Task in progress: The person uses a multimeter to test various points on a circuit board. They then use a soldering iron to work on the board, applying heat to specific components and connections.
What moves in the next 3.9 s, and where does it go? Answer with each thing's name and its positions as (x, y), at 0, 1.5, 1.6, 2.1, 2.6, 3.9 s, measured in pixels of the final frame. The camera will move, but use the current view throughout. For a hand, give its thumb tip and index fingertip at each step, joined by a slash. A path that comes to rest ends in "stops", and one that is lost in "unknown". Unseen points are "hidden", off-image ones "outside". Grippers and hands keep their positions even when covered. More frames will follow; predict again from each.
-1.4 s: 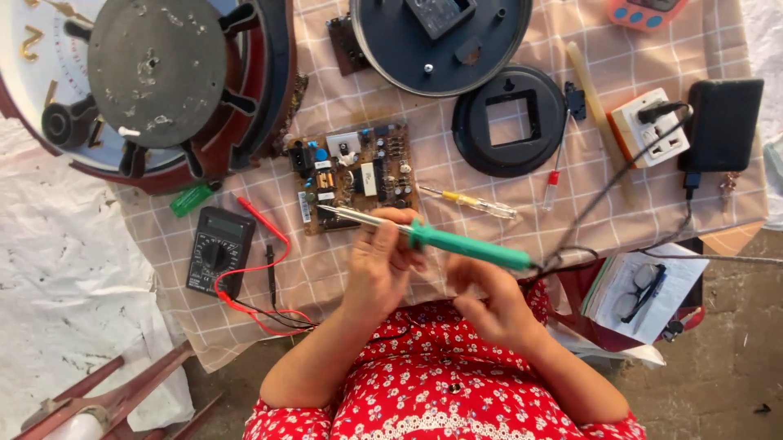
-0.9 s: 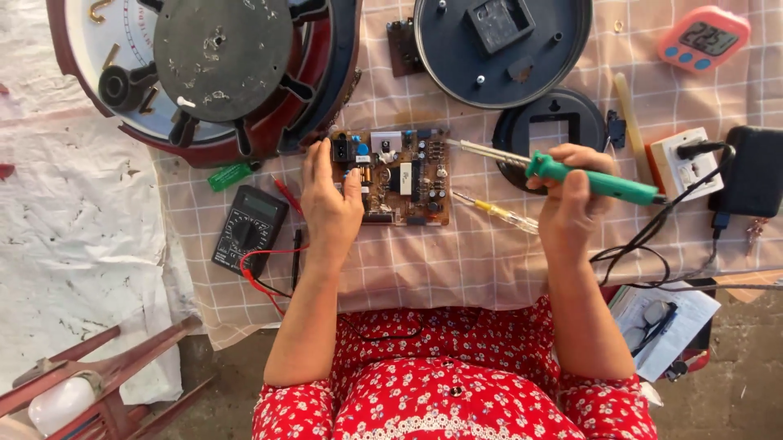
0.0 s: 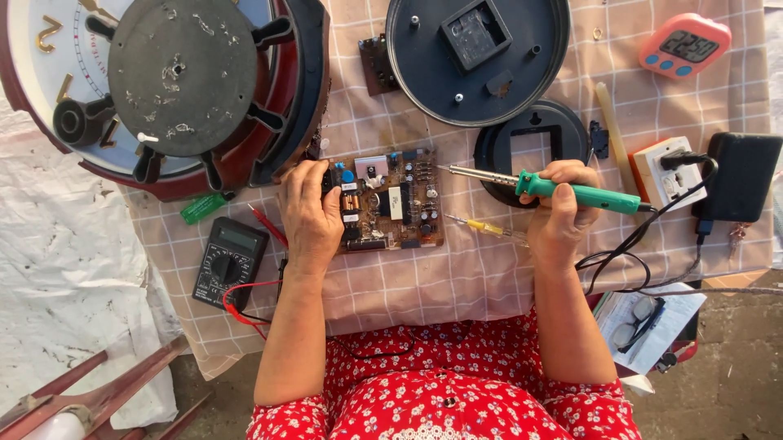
green-handled soldering iron: (541, 187) (519, 206) (518, 207) (522, 201) (508, 208) (520, 210)
left hand: (338, 185)/(328, 162) (334, 192)/(324, 168) (333, 192)/(323, 168) (332, 185)/(324, 160) (332, 187)/(320, 162) (322, 208)/(312, 186)
right hand: (567, 183)/(558, 182) (538, 216)/(534, 202) (533, 217)/(531, 204) (535, 206)/(530, 202) (507, 215)/(510, 206) (530, 213)/(530, 213)

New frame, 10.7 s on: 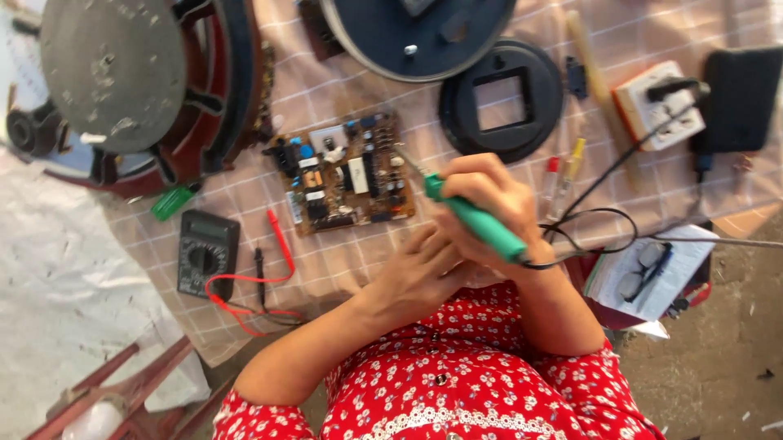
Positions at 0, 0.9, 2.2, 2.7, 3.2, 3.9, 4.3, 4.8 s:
green-handled soldering iron: (459, 205) (492, 205) (492, 207) (492, 204) (492, 204) (451, 242) stops
left hand: (471, 258)/(473, 258) (331, 225)/(292, 196) (338, 228)/(296, 197) stops
right hand: (436, 211)/(443, 198) (503, 212)/(512, 201) (498, 218)/(506, 209) (498, 212)/(506, 206) (498, 210)/(507, 206) (446, 256)/(457, 249) (445, 252)/(456, 242) (445, 252)/(458, 241)

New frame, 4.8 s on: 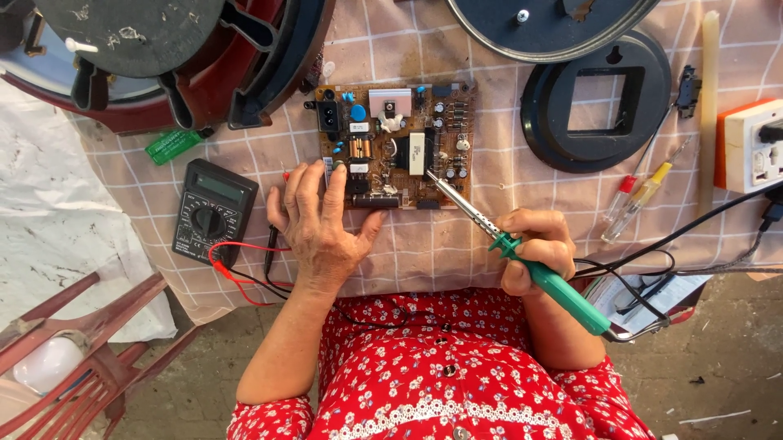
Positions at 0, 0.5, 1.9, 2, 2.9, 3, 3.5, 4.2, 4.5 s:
green-handled soldering iron: (514, 251) (514, 250) (503, 258) (503, 258) (500, 259) (497, 261) (580, 267) (552, 257) (547, 261)
right hand: (508, 267)/(520, 255) (513, 269)/(520, 256) (503, 272)/(504, 258) (504, 271)/(505, 257) (497, 270)/(503, 259) (493, 272)/(500, 262) (594, 275)/(594, 264) (559, 272)/(565, 261) (547, 280)/(556, 268)

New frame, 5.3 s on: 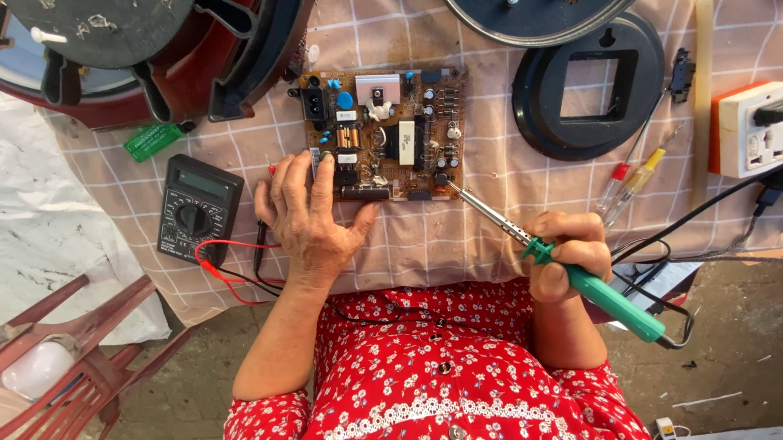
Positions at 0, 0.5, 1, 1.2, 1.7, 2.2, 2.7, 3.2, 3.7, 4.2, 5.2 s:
green-handled soldering iron: (549, 258) (548, 262) (544, 267) (542, 266) (533, 270) (545, 274) (515, 271) (528, 267) (552, 267) (531, 279) (549, 270)
right hand: (554, 274)/(558, 262) (556, 277)/(558, 265) (554, 286)/(555, 271) (549, 284)/(552, 271) (530, 286)/(538, 277) (547, 292)/(550, 279) (516, 288)/(523, 279) (536, 282)/(539, 272) (559, 280)/(562, 268) (532, 295)/(541, 285) (549, 294)/(557, 277)

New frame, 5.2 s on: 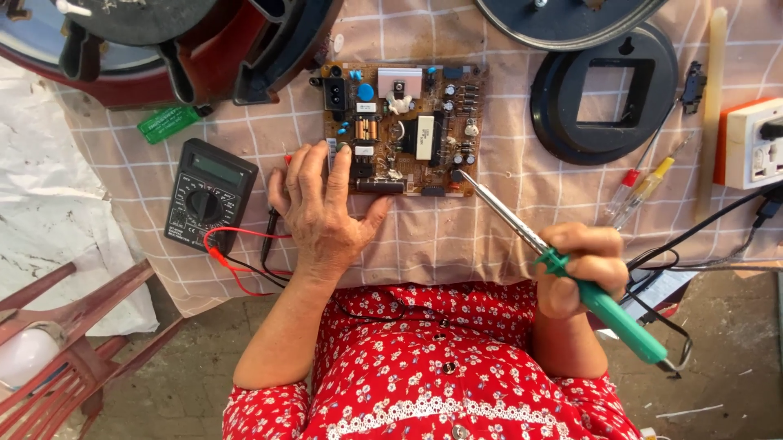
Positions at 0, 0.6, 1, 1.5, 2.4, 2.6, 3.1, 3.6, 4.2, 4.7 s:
green-handled soldering iron: (562, 268) (465, 203) (458, 211) (456, 217) (443, 220) (447, 215) (462, 213) (459, 206) (485, 211) (470, 213)
right hand: (563, 292)/(569, 275) (464, 228)/(473, 206) (462, 244)/(463, 219) (452, 249)/(456, 231) (433, 248)/(437, 237) (439, 251)/(443, 231) (461, 247)/(462, 228) (464, 239)/(463, 218) (500, 238)/(492, 221) (489, 240)/(481, 226)

